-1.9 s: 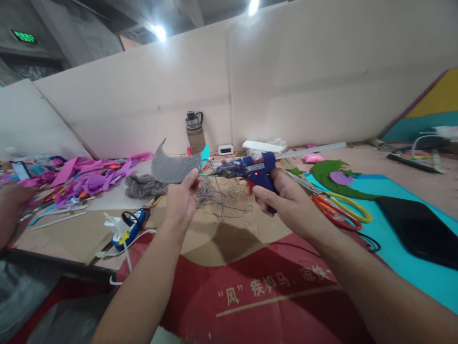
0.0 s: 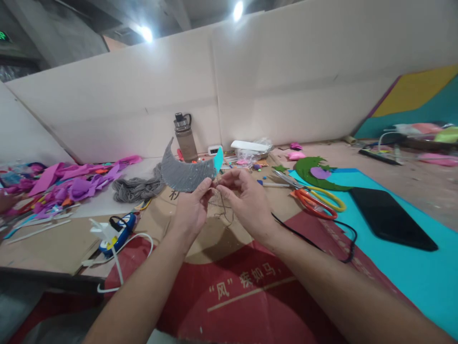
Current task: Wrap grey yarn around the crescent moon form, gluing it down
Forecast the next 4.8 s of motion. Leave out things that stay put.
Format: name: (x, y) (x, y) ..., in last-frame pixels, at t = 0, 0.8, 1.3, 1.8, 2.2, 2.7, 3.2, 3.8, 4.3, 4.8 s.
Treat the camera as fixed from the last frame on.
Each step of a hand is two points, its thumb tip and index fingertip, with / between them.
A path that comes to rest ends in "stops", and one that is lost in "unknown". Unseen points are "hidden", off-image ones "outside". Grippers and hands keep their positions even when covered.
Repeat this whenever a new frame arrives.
grey yarn-wrapped crescent moon: (185, 175) (183, 175) (183, 174) (189, 174) (202, 174) (203, 177) stops
loose grey yarn strand: (223, 204) (219, 208) (222, 210) (225, 205) (232, 206) (233, 210) (230, 211) (227, 215) stops
left hand: (211, 179)/(204, 178) (212, 180)/(207, 177) (215, 181)/(207, 175) (217, 183)/(209, 178) (226, 191)/(222, 176) (229, 195)/(224, 174) (229, 199)/(224, 187) (227, 200)/(224, 183) (225, 200)/(223, 182) (229, 202)/(225, 187)
right hand: (218, 186)/(221, 180) (218, 193)/(213, 180) (220, 190)/(216, 187) (237, 177)/(242, 186) (237, 182)/(225, 170) (232, 188)/(224, 175) (232, 190)/(225, 177) (232, 192)/(222, 180) (232, 193)/(220, 180) (231, 198)/(220, 181)

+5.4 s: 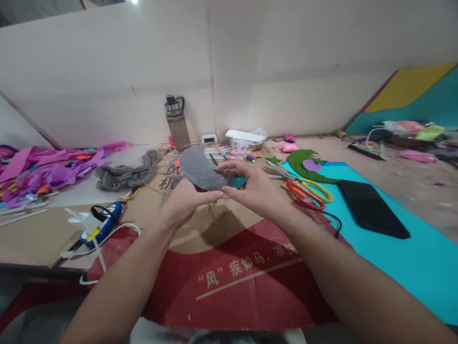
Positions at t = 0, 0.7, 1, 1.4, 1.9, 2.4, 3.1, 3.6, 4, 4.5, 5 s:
grey yarn-wrapped crescent moon: (198, 168) (188, 161) (187, 163) (186, 163) (174, 157) (188, 165) (198, 171) stops
loose grey yarn strand: (217, 209) (219, 196) (217, 198) (215, 202) (216, 204) (214, 201) (213, 212) (213, 211) (212, 209) stops
left hand: (225, 192)/(222, 175) (212, 183)/(207, 171) (209, 179)/(202, 163) (206, 177)/(199, 163) (205, 175)/(196, 170) (215, 182)/(206, 168) (221, 188)/(216, 171) stops
right hand: (225, 187)/(216, 172) (253, 157)/(250, 149) (237, 166)/(236, 164) (232, 176)/(232, 175) (235, 181)/(228, 191) (221, 178)/(222, 151) (222, 179)/(216, 170) (228, 167)/(220, 169) (230, 166)/(224, 167) (226, 176)/(224, 178) (241, 163)/(238, 165)

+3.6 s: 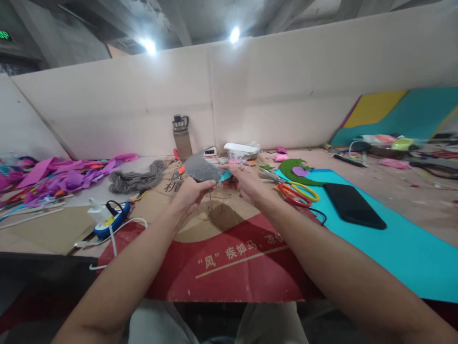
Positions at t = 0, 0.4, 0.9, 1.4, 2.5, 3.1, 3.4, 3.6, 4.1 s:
grey yarn-wrapped crescent moon: (200, 168) (200, 166) (200, 169) (201, 168) (200, 165) (201, 166) (208, 166) (212, 165) (215, 179)
loose grey yarn strand: (211, 203) (211, 203) (212, 203) (211, 203) (211, 202) (212, 203) (215, 204) (220, 201) (223, 201)
left hand: (219, 182)/(215, 170) (220, 183)/(216, 171) (219, 183)/(215, 171) (219, 184)/(214, 171) (218, 182)/(215, 165) (221, 184)/(218, 168) (220, 186)/(222, 176) (211, 183)/(208, 189) (220, 185)/(224, 174)
right hand: (223, 165)/(218, 169) (226, 165)/(221, 167) (222, 174)/(221, 177) (235, 165)/(233, 166) (218, 177)/(220, 161) (218, 177)/(221, 168) (223, 173)/(225, 164) (227, 171)/(229, 162) (223, 176)/(225, 171)

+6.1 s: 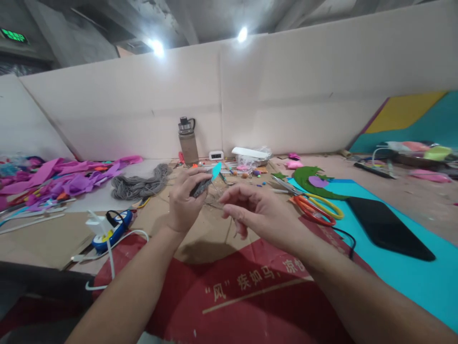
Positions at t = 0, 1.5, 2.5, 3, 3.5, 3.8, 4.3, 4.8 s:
grey yarn-wrapped crescent moon: (203, 185) (186, 179) (186, 177) (191, 179) (202, 187) (210, 192) (197, 180) (187, 177)
blue hot glue gun: hidden hidden (248, 166) (237, 175) (258, 157) (266, 155) (266, 159) (243, 174)
loose grey yarn strand: (225, 211) (215, 221) (215, 220) (220, 220) (233, 218) (239, 213) (219, 209) (219, 217)
left hand: (205, 185)/(212, 177) (191, 179)/(195, 170) (191, 179)/(191, 171) (198, 179)/(201, 170) (207, 185)/(214, 179) (217, 192)/(225, 187) (205, 181)/(208, 176) (194, 178)/(196, 169)

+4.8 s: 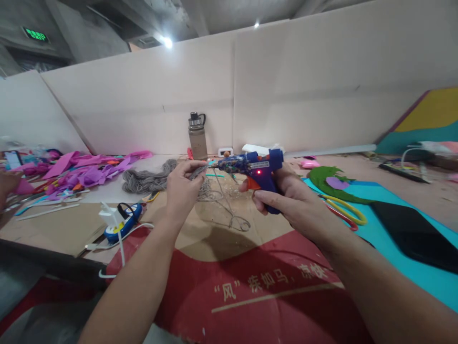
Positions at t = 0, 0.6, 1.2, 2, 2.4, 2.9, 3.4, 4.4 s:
grey yarn-wrapped crescent moon: (198, 172) (199, 173) (199, 173) (199, 173) (199, 174) (200, 173) (201, 171) (190, 165)
blue hot glue gun: (259, 169) (258, 171) (257, 171) (259, 171) (259, 171) (260, 171) (260, 171) (273, 165)
left hand: (205, 172)/(207, 164) (207, 172)/(210, 165) (207, 173)/(210, 165) (207, 173)/(210, 165) (207, 172)/(210, 165) (210, 172)/(211, 165) (212, 170)/(209, 165) (199, 163)/(198, 158)
right hand: (253, 190)/(249, 173) (253, 190)/(247, 171) (253, 193)/(250, 170) (252, 191)/(249, 169) (251, 190)/(250, 171) (251, 190)/(249, 174) (249, 188)/(249, 170) (261, 180)/(265, 174)

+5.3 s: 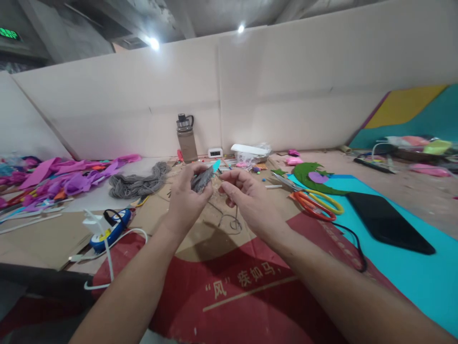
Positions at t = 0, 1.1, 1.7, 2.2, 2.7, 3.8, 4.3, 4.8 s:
grey yarn-wrapped crescent moon: (203, 179) (206, 182) (207, 182) (209, 184) (212, 182) (208, 224) stops
loose grey yarn strand: (232, 217) (231, 217) (230, 217) (230, 218) (230, 218) (246, 231) stops
left hand: (207, 183)/(209, 169) (211, 184)/(216, 173) (211, 184)/(217, 176) (216, 184)/(220, 176) (215, 180)/(217, 176) (217, 173)/(214, 173) (219, 175)/(214, 173) (219, 173)/(214, 177)
right hand: (221, 182)/(221, 179) (224, 184)/(220, 184) (224, 184)/(223, 184) (226, 182)/(224, 182) (227, 181)/(226, 182) (229, 176)/(221, 176) (232, 178)/(218, 176) (230, 181)/(218, 178)

